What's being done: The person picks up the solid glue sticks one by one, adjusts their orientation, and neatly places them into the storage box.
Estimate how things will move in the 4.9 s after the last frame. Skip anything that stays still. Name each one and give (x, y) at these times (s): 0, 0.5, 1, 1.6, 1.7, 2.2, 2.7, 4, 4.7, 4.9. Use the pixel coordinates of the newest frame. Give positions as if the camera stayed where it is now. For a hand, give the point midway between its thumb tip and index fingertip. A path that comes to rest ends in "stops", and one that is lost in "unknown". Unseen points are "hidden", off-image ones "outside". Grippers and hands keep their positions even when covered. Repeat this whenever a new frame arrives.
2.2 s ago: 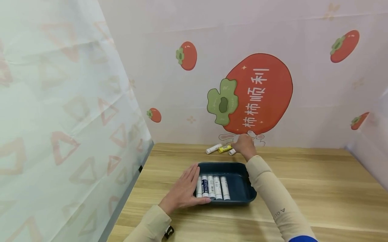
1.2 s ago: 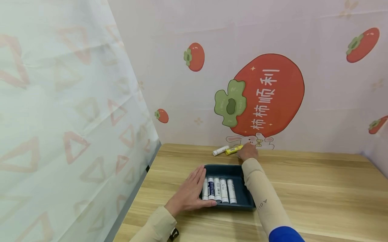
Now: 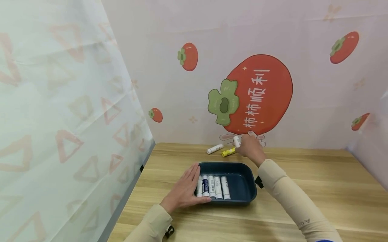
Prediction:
white glue stick: (237, 142) (232, 165) (232, 181) (232, 187) stops
yellow glue stick: (229, 152) (229, 152) (229, 152) (229, 152) (229, 152) (229, 152) (223, 150) (224, 138) (230, 141) (232, 150)
right hand: (237, 148) (233, 174) (231, 187) (231, 172) (231, 162) (227, 147) (225, 146) (225, 146) (230, 149) (232, 157)

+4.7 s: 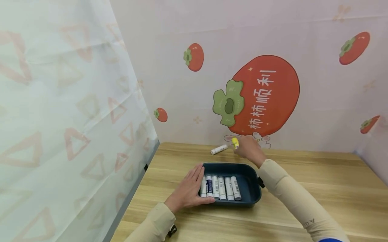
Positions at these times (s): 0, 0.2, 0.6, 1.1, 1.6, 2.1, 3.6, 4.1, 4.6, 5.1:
yellow glue stick: (235, 143) (237, 151) (242, 168) (246, 184) stops
white glue stick: (219, 149) (219, 149) (219, 149) (219, 149) (219, 149) (219, 149) hidden hidden hidden (225, 137)
right hand: (235, 150) (237, 159) (240, 177) (241, 186) (236, 179) (227, 159) (213, 148) (216, 152) (221, 148) (225, 143)

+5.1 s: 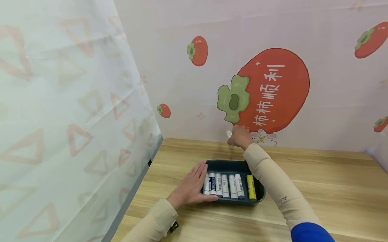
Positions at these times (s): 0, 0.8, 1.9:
white glue stick: (229, 134) (240, 143) (247, 187)
right hand: (230, 141) (239, 150) (243, 185)

